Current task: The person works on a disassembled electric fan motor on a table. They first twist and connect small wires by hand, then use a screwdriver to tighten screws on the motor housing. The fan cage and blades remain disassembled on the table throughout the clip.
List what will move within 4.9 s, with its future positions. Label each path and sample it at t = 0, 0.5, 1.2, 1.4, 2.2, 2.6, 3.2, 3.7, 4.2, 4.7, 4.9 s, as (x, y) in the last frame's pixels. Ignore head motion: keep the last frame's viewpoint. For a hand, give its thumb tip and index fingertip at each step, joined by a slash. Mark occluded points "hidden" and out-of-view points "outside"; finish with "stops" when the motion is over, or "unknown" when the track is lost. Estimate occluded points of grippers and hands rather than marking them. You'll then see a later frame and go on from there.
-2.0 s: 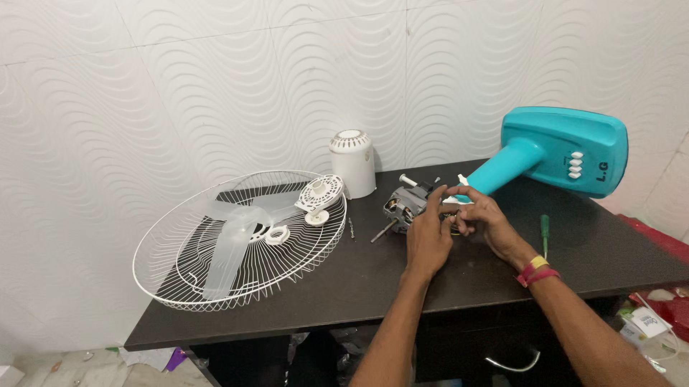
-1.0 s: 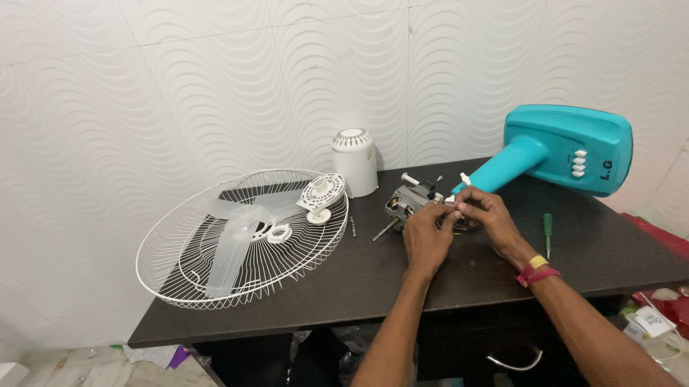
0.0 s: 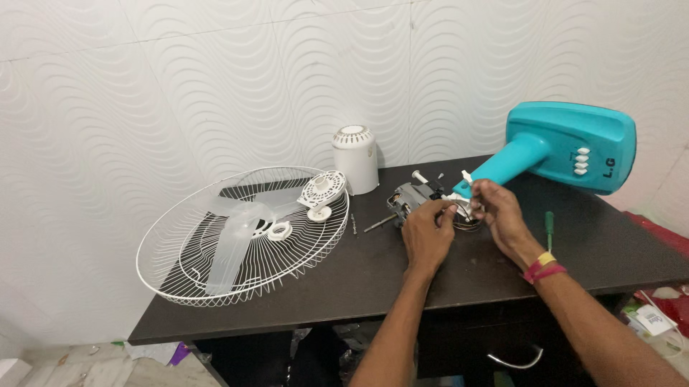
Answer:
bundle of thin motor wires: (462, 216) (457, 215) (455, 215) (455, 215) (447, 216) (448, 216) stops
left hand: (454, 209)/(452, 208) (449, 206)/(448, 206) (448, 207)/(445, 202) (448, 204)/(449, 199) (444, 202)/(438, 205) (439, 200)/(430, 211) (445, 207)/(445, 201) (439, 201)/(434, 210) (446, 205)/(444, 201) stops
right hand: (486, 181)/(474, 192) (455, 202)/(452, 205) (456, 208)/(453, 204) (452, 207)/(449, 207) (448, 217)/(446, 210) (446, 220)/(445, 214) (451, 213)/(448, 208) (449, 214)/(447, 208) (453, 209)/(452, 206) (456, 206)/(454, 203) (457, 205)/(455, 202)

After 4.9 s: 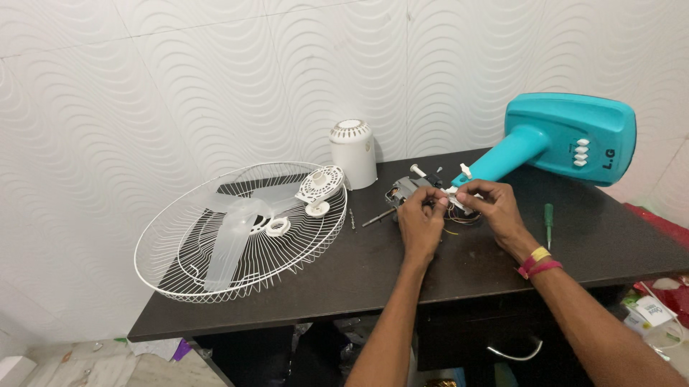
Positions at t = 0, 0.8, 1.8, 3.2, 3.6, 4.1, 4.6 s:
left hand: (445, 201)/(443, 198) (436, 197)/(436, 194) (440, 192)/(428, 209) (449, 212)/(447, 213) (441, 215)/(442, 210) (444, 220)/(437, 216) (438, 201)/(438, 195)
right hand: (459, 198)/(457, 195) (496, 177)/(489, 190) (498, 173)/(494, 175) (472, 198)/(464, 216) (480, 200)/(486, 222) (456, 228)/(464, 214) (458, 217)/(461, 206)

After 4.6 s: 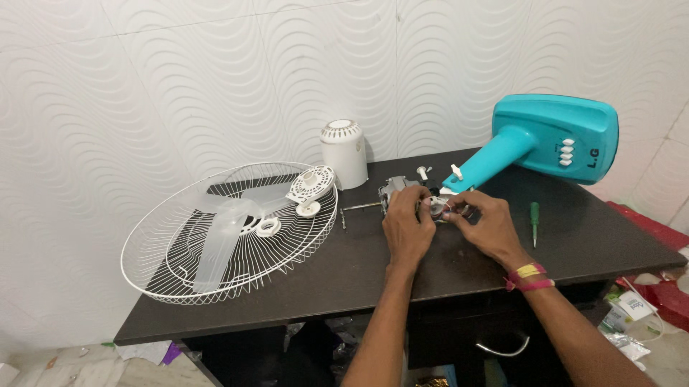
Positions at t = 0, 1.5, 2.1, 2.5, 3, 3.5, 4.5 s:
left hand: (428, 200)/(427, 194) (443, 199)/(440, 205) (439, 198)/(438, 209) (447, 204)/(443, 219) (442, 202)/(441, 215) (447, 202)/(442, 211) (446, 206)/(446, 203)
right hand: (447, 215)/(450, 204) (451, 211)/(449, 206) (455, 208)/(448, 204) (471, 194)/(467, 194) (454, 209)/(450, 207) stops

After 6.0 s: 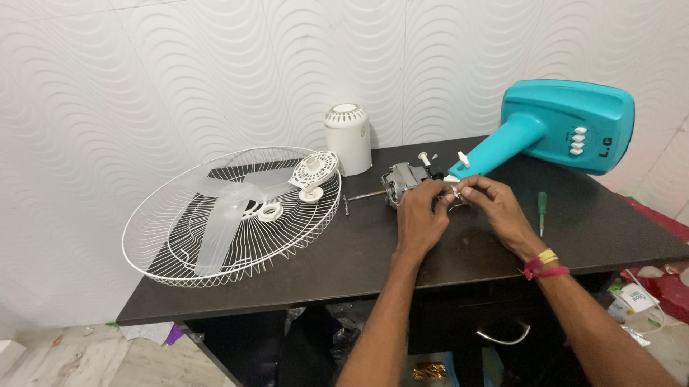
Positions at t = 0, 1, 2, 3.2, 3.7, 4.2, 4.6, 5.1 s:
right hand: (463, 190)/(456, 192) (460, 191)/(460, 196) (461, 192)/(464, 185) (468, 191)/(483, 181) (458, 194)/(459, 198) (472, 181)/(478, 204) (460, 191)/(467, 199) (468, 185)/(472, 200)

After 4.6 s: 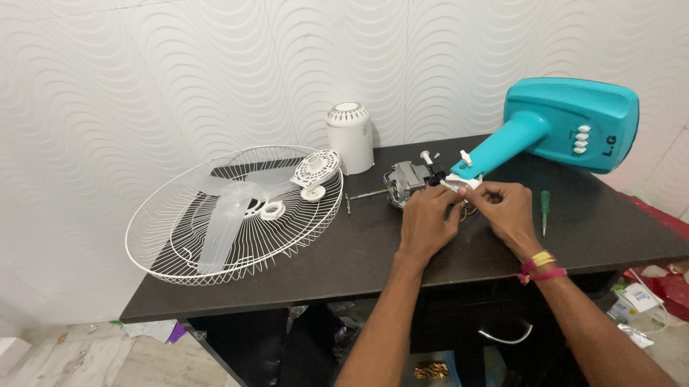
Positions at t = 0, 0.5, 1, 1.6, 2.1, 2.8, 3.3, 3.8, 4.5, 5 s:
left hand: (460, 205)/(459, 197) (458, 205)/(456, 198) (459, 205)/(457, 200) (458, 199)/(455, 195) (457, 201)/(453, 197) (457, 196)/(453, 194) (456, 197)/(452, 193) (447, 189)/(446, 185) (455, 200)/(464, 189) (455, 217)/(454, 206)
right hand: (462, 190)/(469, 199) (470, 184)/(474, 200) (464, 192)/(465, 201) (468, 190)/(462, 189) (460, 193)/(462, 197) (463, 192)/(460, 192) (471, 186)/(466, 186) (456, 199)/(458, 192) (485, 186)/(478, 186) (469, 204)/(472, 191)

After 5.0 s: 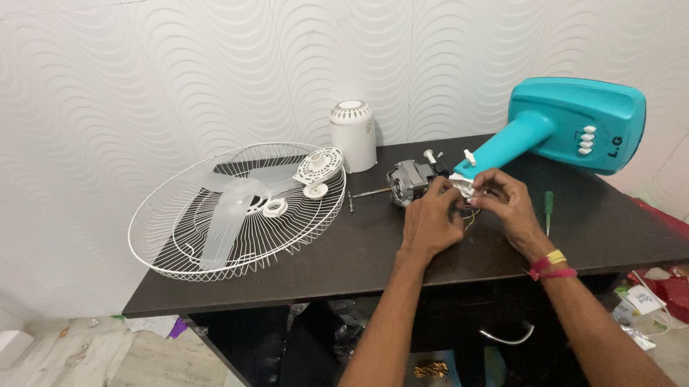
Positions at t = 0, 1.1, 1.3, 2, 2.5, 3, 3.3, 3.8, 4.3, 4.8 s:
left hand: (458, 215)/(458, 205) (458, 200)/(458, 192) (460, 200)/(459, 193) (461, 195)/(468, 193) (462, 195)/(461, 191) (466, 198)/(461, 193) (464, 195)/(464, 192) (459, 195)/(459, 193) (460, 195)/(463, 195) (452, 190)/(455, 197)
right hand: (473, 203)/(476, 190) (465, 198)/(468, 191) (470, 195)/(468, 194) (508, 172)/(498, 173) (466, 198)/(471, 192) (471, 191)/(468, 190) (476, 187)/(469, 191) (466, 198)/(472, 185) (472, 188)/(469, 191) (470, 191)/(464, 187)

